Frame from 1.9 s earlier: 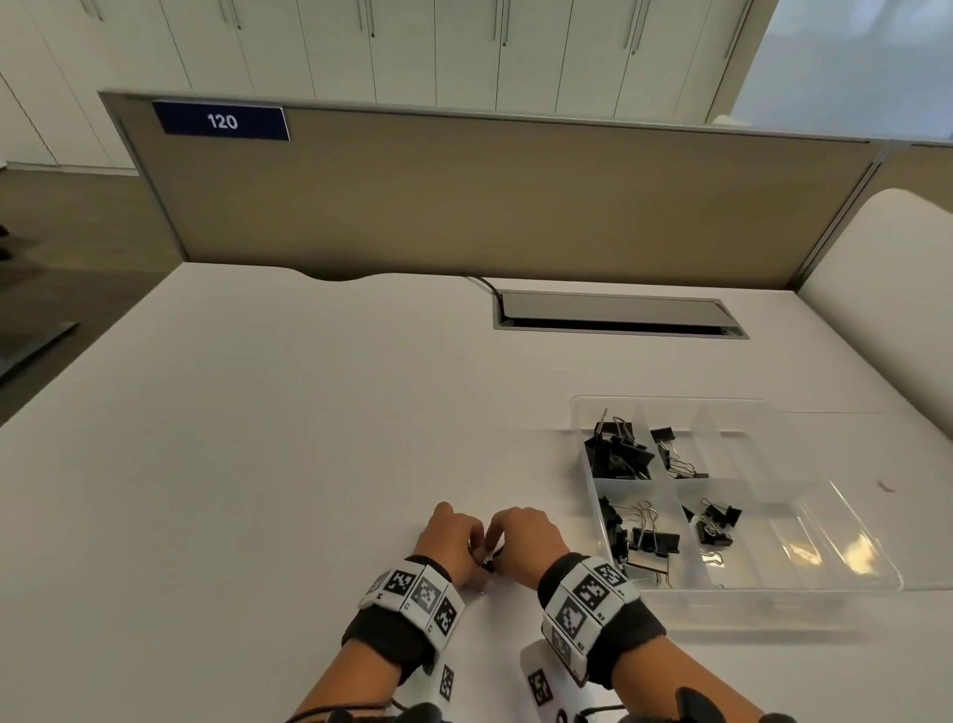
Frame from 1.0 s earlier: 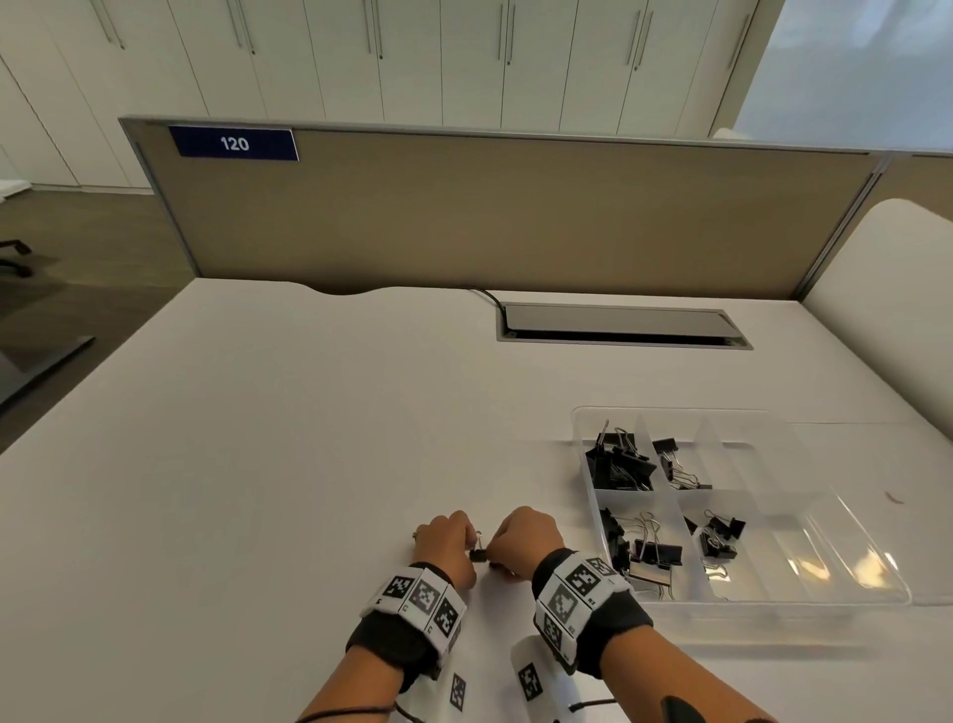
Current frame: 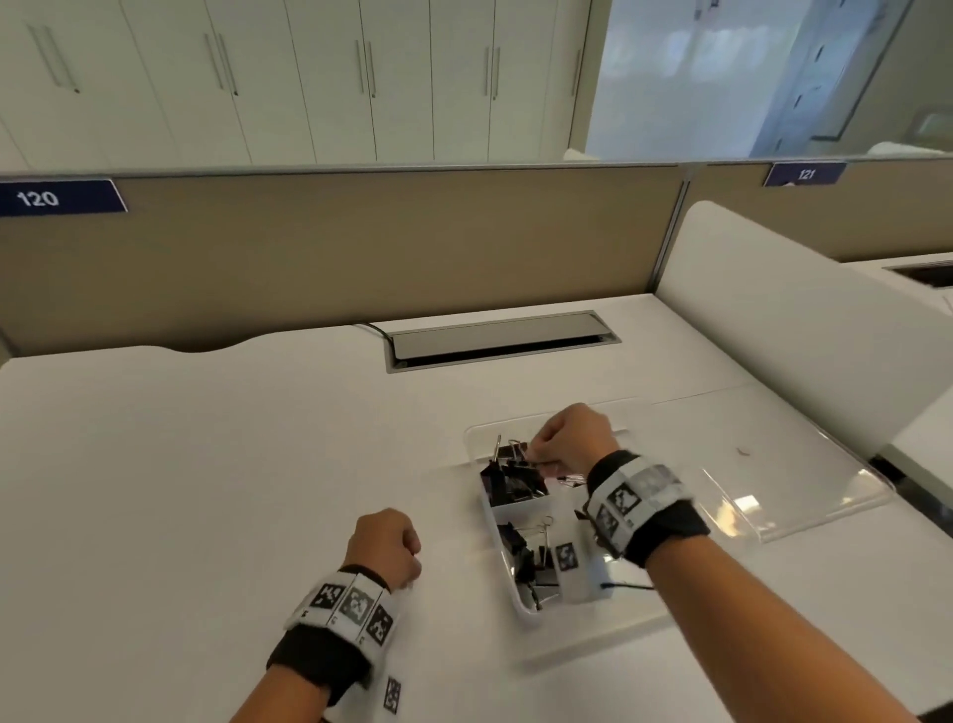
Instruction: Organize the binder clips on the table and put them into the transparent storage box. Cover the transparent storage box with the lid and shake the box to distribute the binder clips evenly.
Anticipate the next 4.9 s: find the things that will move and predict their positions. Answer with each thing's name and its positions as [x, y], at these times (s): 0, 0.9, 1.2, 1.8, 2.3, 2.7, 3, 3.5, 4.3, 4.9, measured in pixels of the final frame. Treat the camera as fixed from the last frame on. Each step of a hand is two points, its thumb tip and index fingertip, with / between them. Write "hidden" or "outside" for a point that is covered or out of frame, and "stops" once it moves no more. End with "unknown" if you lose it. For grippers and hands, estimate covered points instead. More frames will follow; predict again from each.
transparent plastic lid with red sticker: [744, 455] [744, 455] [744, 455] [748, 445] [759, 428] [831, 386] [790, 333] [641, 398] [596, 494] [566, 501]
left hand: [408, 567]/[418, 557] [652, 436]/[658, 415] [705, 463]/[714, 447] [716, 482]/[725, 463] [727, 456]/[749, 438] [733, 381]/[761, 371] [692, 326]/[706, 330] [519, 354]/[524, 345] [487, 473]/[467, 455] [443, 461]/[422, 418]
right hand: [532, 460]/[534, 458] [722, 419]/[709, 415] [805, 467]/[821, 473] [822, 472]/[813, 469] [872, 455]/[860, 454] [943, 338]/[906, 382] [885, 340]/[873, 325] [760, 373]/[757, 365] [717, 483]/[716, 480] [683, 503]/[675, 483]

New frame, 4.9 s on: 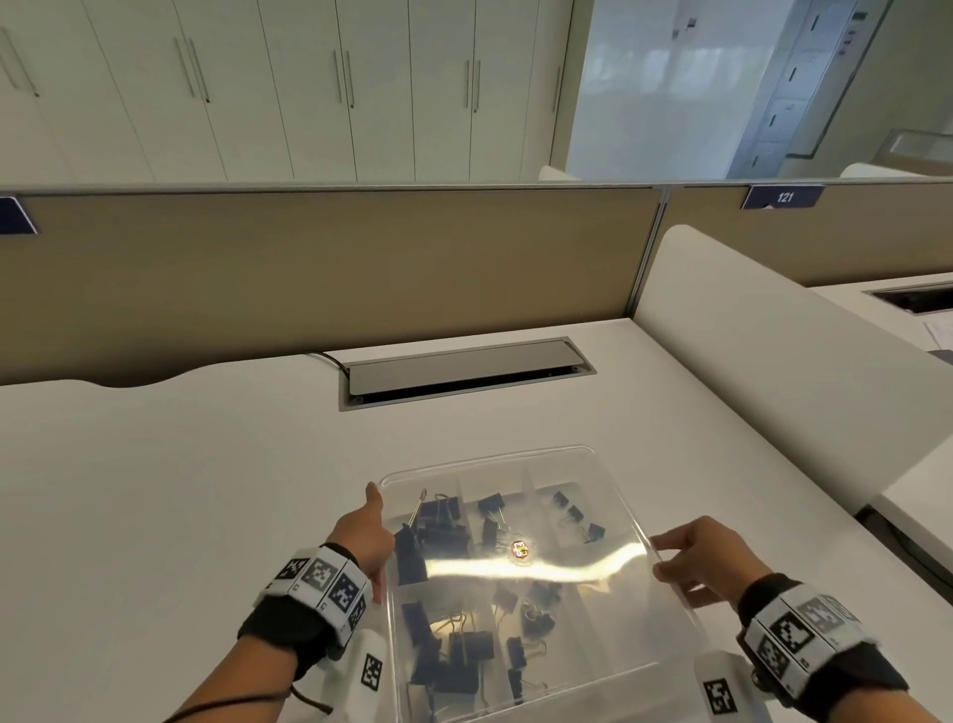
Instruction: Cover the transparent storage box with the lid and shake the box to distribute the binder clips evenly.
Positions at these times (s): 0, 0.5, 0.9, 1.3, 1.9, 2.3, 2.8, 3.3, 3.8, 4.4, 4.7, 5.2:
transparent plastic lid with red sticker: [529, 569] [522, 565] [519, 563] [511, 559] [516, 562] [517, 566] [521, 561] [517, 570] [517, 570] [516, 562] stops
left hand: [385, 529]/[365, 475] [395, 539]/[375, 474] [410, 599]/[377, 499] [399, 628]/[375, 497] [395, 615]/[372, 487] [396, 604]/[381, 480] [393, 604]/[378, 477] [390, 623]/[378, 545] [395, 650]/[381, 531] [382, 639]/[371, 497] [382, 630]/[374, 491] [379, 643]/[363, 499]
right hand: [658, 577]/[649, 549] [655, 575]/[632, 503] [624, 532]/[613, 472] [632, 541]/[600, 451] [612, 498]/[621, 482] [617, 542]/[600, 456] [613, 523]/[579, 439] [612, 522]/[578, 436] [590, 503]/[572, 438] [596, 484]/[573, 441] [596, 485]/[571, 446] [598, 470]/[563, 436]

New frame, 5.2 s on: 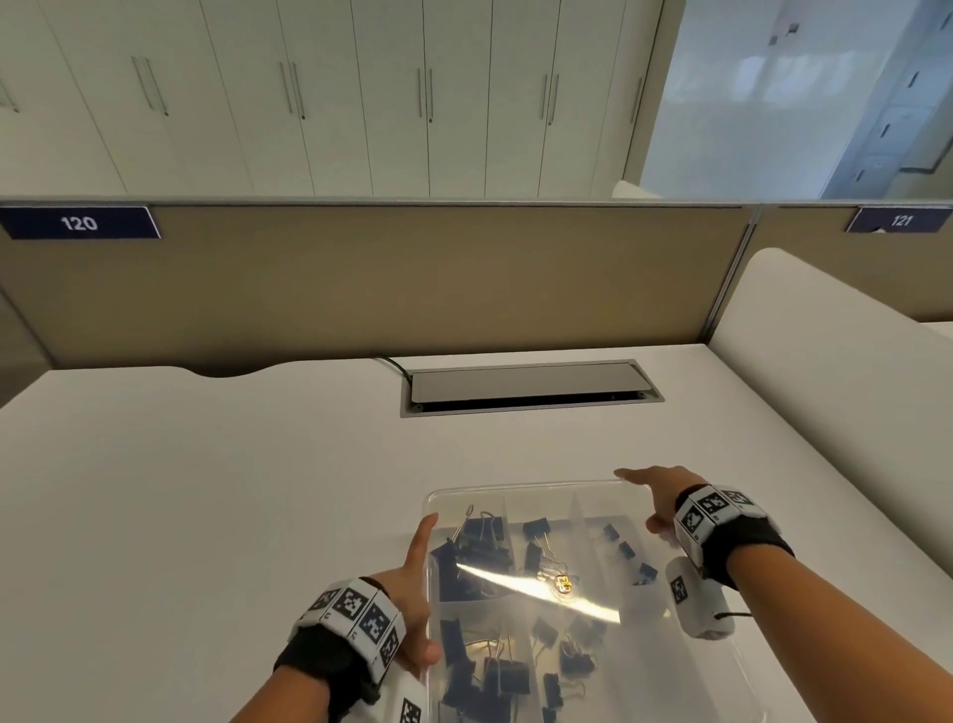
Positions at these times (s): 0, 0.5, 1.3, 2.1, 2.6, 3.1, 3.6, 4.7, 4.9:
left hand: [425, 658]/[419, 509] [432, 653]/[418, 508] [440, 620]/[412, 508] [441, 606]/[415, 509] [432, 625]/[414, 482] [427, 623]/[423, 487] [435, 616]/[413, 483] [449, 566]/[443, 519] [452, 569]/[437, 513]
right hand: [663, 508]/[625, 467] [647, 496]/[633, 479] [655, 505]/[630, 468] [655, 491]/[639, 480] [644, 487]/[634, 480] [651, 488]/[637, 484] [649, 485]/[631, 483] [677, 484]/[649, 488] [673, 483]/[648, 489]

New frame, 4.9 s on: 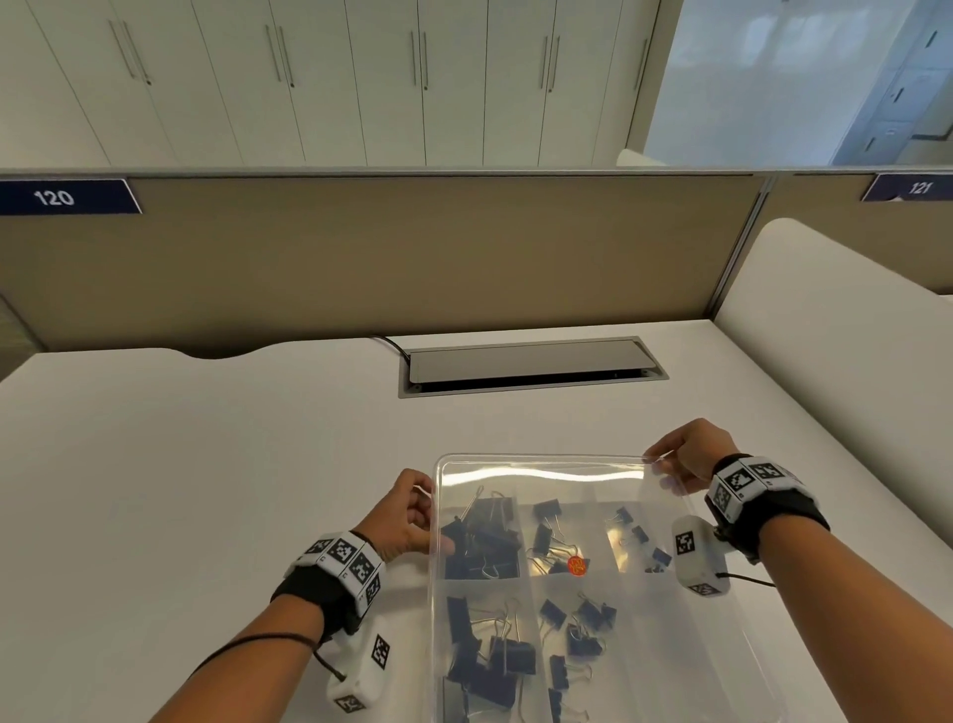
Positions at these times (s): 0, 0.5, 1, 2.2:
large black binder clip: [454, 537] [454, 529] [460, 529] [453, 515]
left hand: [454, 553]/[438, 496] [453, 528]/[453, 516] [467, 561]/[462, 523] [435, 540]/[425, 466]

